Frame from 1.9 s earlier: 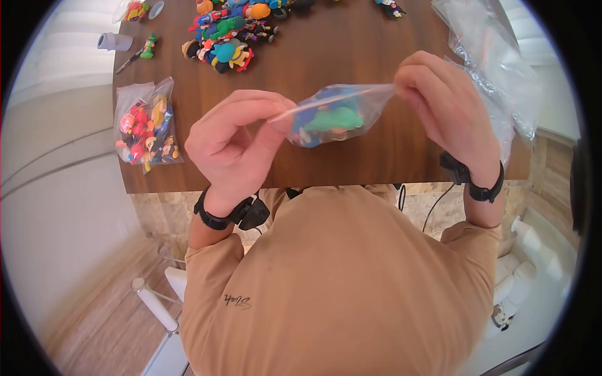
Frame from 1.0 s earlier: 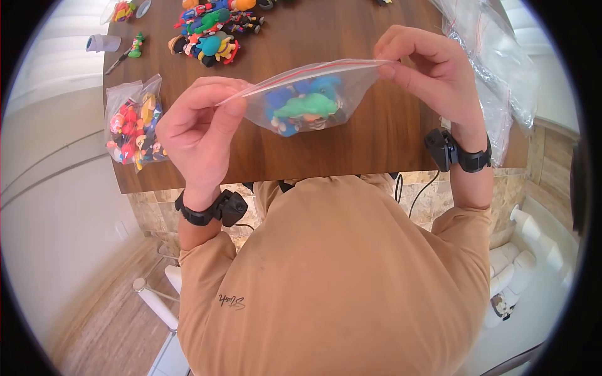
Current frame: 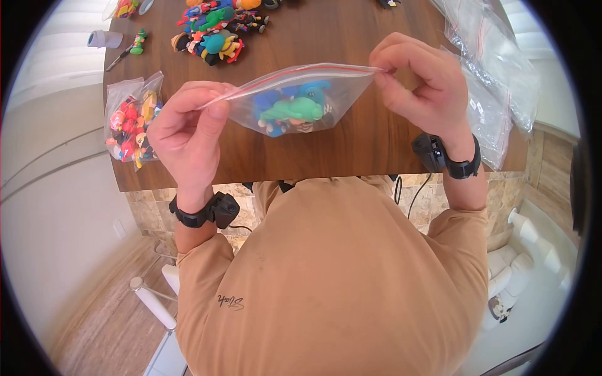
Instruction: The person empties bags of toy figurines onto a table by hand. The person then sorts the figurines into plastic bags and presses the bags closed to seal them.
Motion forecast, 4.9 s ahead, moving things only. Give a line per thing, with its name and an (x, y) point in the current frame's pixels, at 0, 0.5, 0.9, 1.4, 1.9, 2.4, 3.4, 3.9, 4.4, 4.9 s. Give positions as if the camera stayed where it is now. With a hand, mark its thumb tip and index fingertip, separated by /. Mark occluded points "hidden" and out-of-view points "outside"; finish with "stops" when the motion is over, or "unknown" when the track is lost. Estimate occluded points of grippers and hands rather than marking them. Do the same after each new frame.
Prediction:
zip bag of blue and green figurines: (295, 100) (275, 110) (298, 119) (295, 126) (281, 128) (272, 127) (251, 120) (244, 119) (284, 88) (221, 100)
left hand: (221, 106)/(217, 98) (213, 105)/(203, 73) (296, 113)/(297, 95) (287, 106)/(283, 95) (271, 105)/(271, 94) (266, 114)/(265, 103) (214, 117)/(209, 114) (226, 135)/(214, 68) (286, 76)/(287, 59) (189, 82)/(211, 78)
right hand: (378, 76)/(381, 71) (355, 90)/(355, 83) (340, 99)/(337, 95) (323, 100)/(319, 92) (308, 99)/(306, 97) (302, 104)/(301, 104) (313, 119)/(309, 113) (314, 100)/(310, 89) (292, 75)/(278, 52) (298, 84)/(283, 37)

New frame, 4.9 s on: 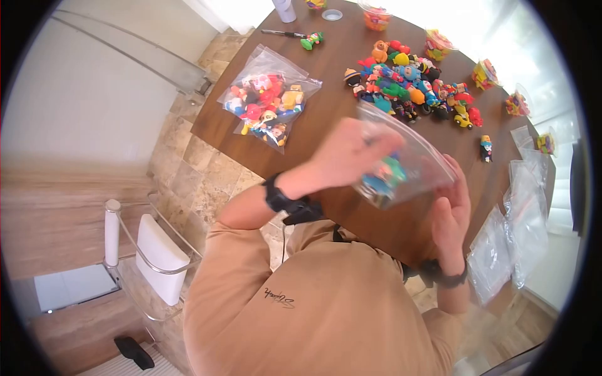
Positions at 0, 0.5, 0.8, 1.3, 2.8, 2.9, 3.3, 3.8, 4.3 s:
zip bag of blue and green figurines: (397, 164) (267, 71) (281, 77) (293, 111) (291, 118) stops
clear zip bag with small white label: (490, 256) (490, 256) (490, 256) (490, 256) (398, 188) (390, 184) (378, 180) (366, 171) (351, 164)
left hand: (392, 138)/(394, 143) (271, 42)/(268, 50) (300, 72)/(287, 41) (302, 105)/(310, 79) (386, 173)/(392, 157) (378, 167)/(385, 150) (358, 161)/(368, 136) (403, 201)/(395, 194) (379, 184)/(373, 184)
right hand: (444, 193)/(445, 158) (463, 207)/(479, 170) (473, 220)/(491, 185) (500, 259)/(517, 241) (395, 223)/(403, 204) (410, 215)/(423, 192) (425, 189)/(420, 188) (398, 189)/(403, 197) (428, 141)/(432, 132)

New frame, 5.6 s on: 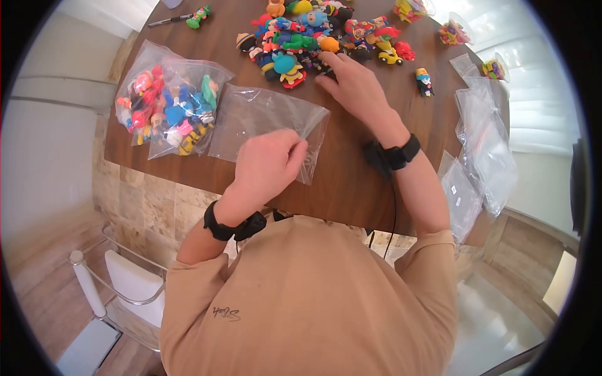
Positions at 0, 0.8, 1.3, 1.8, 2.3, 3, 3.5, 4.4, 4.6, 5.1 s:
clear zip bag with small white label: (269, 127) (263, 118) (261, 125) (271, 116) (276, 105) (280, 112) (285, 109) (291, 103) (299, 95) (284, 119)
small dark figurine: (321, 67) (271, 124) (256, 127) hidden hidden hidden hidden hidden hidden hidden
teal, yellow and red figurine: (289, 70) (289, 70) (289, 72) (331, 129) (269, 100) hidden hidden (294, 95) (283, 99) (261, 107)
black-haired figurine in blue dress: (361, 47) (361, 47) (361, 47) (361, 47) (361, 47) (367, 58) (352, 99) (316, 113) (273, 98) hidden
left hand: (302, 145)/(294, 149) (301, 138)/(291, 146) (283, 137)/(273, 145) (297, 126)/(288, 135) (316, 118)/(303, 126) (309, 106)/(295, 112) (305, 101)/(291, 113) (323, 120)/(308, 127) (323, 112)/(309, 122) (315, 131)/(300, 136)
right hand: (326, 73)/(327, 61) (304, 154)/(291, 127) (298, 80)/(304, 66) (343, 134)/(339, 131) (311, 126)/(309, 127) (363, 65)/(365, 49) (377, 103)/(367, 91) (329, 132)/(322, 118) (308, 136)/(305, 127) (389, 60)/(391, 44)

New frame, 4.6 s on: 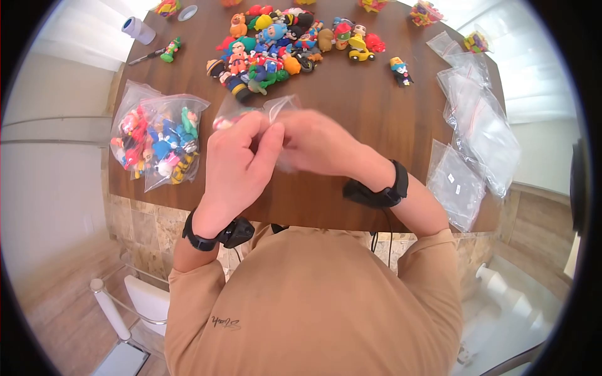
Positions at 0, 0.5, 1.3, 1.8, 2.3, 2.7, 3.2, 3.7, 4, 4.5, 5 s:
clear zip bag with small white label: (254, 118) (255, 139) (256, 125) (249, 133) (245, 132) (255, 131) (253, 140) (250, 137) (242, 140) (239, 143) (251, 147)
teal, yellow and red figurine: (241, 124) (229, 133) (234, 126) (228, 127) (223, 130) (240, 128) (239, 138) (221, 140) (212, 143) (204, 145) (215, 154)
black-haired figurine in blue dress: (237, 123) hidden hidden (228, 152) hidden hidden hidden (233, 161) (222, 163) (219, 165) (233, 181)
brown-haired figurine in yellow dress: (358, 38) (355, 36) (300, 135) (283, 129) (279, 133) (281, 131) (283, 129) (286, 127) (281, 133) hidden hidden
mouse figurine on yellow scooter: (360, 54) (360, 54) (360, 54) (364, 67) (309, 142) (293, 128) (260, 137) (247, 134) (237, 139) (230, 144) (247, 155)
blue and black figurine with orange hat: (401, 71) (401, 71) (401, 71) (401, 71) (401, 71) (401, 71) (401, 71) (401, 71) (395, 77) (299, 141) (299, 141)
left hand: (279, 130)/(269, 141) (286, 146)/(272, 153) (281, 140)/(272, 149) (286, 149)/(275, 152) (277, 151)/(269, 156) (283, 154)/(273, 161) (292, 157)/(283, 162) (298, 147)/(287, 152) (287, 148)/(278, 155) (289, 154)/(281, 159) (301, 155)/(299, 155)
right hand: (274, 154)/(271, 145) (357, 56)/(355, 39) (324, 146)/(314, 135) (367, 88)/(362, 69) (327, 129)/(312, 125) (301, 119)/(295, 118) (288, 139)/(284, 134) (403, 74)/(402, 52) (401, 88)/(398, 65) (297, 143)/(290, 129) (301, 166)/(294, 158)

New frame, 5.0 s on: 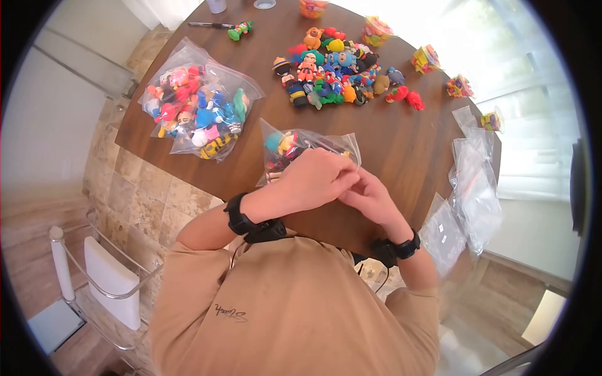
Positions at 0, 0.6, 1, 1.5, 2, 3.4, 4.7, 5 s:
clear zip bag with small white label: (303, 150) (307, 170) (321, 179) (357, 180) (353, 185) (363, 168) (355, 202) (361, 194)
teal, yellow and red figurine: (280, 143) (286, 154) (297, 173) hidden hidden hidden hidden hidden
black-haired figurine in blue dress: (277, 175) (290, 188) (312, 202) hidden hidden (373, 197) hidden hidden
brown-haired figurine in yellow dress: hidden hidden (336, 163) (329, 193) (331, 198) (338, 173) (334, 204) (341, 200)
mouse figurine on yellow scooter: (305, 156) (312, 172) (330, 184) (355, 201) (360, 208) (371, 181) (366, 222) (377, 216)
blue and black figurine with orange hat: (342, 160) (340, 160) (353, 167) (360, 178) (360, 184) (367, 159) (365, 194) (371, 185)
left hand: (350, 172)/(345, 171) (333, 145)/(335, 148) (335, 148)/(335, 150) (322, 173)/(325, 172) (322, 194)/(336, 164) (357, 123)/(362, 130) (312, 178)/(325, 180) (321, 170)/(325, 165)
right hand: (341, 182)/(334, 174) (345, 189)/(343, 188) (365, 179)/(367, 176) (399, 214)/(399, 206) (399, 221)/(396, 209) (408, 157)/(403, 151) (401, 217)/(403, 211) (406, 211)/(411, 207)

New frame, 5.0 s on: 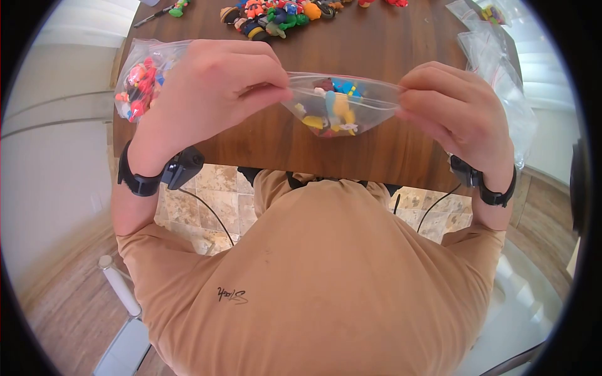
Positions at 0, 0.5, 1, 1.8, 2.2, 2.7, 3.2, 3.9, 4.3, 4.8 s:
clear zip bag with small white label: (337, 104) (350, 107) (354, 101) (356, 99) (356, 97) (357, 90) (362, 92) (366, 96) stops
mouse figurine on yellow scooter: (342, 122) hidden hidden (354, 107) (356, 105) (353, 101) (356, 103) (360, 112) stops
blue and black figurine with orange hat: (345, 89) (359, 96) (361, 92) (377, 92) (375, 89) (367, 81) (372, 84) hidden hidden hidden
left hand: (277, 94)/(277, 85) (329, 88)/(339, 62) (348, 95)/(354, 68) (363, 81)/(359, 74) (368, 75)/(362, 65) (371, 60)/(369, 51) (368, 62)/(369, 53) (372, 68)/(377, 62) (378, 68)/(382, 62) (359, 75)/(360, 70)
right hand: (411, 115)/(413, 106) (403, 121)/(409, 107) (403, 116)/(408, 102) (409, 74)/(405, 63) (408, 70)/(405, 61) (400, 59)/(398, 52) (397, 62)/(395, 52) (399, 68)/(397, 57) (398, 72)/(400, 61) (403, 77)/(406, 70)

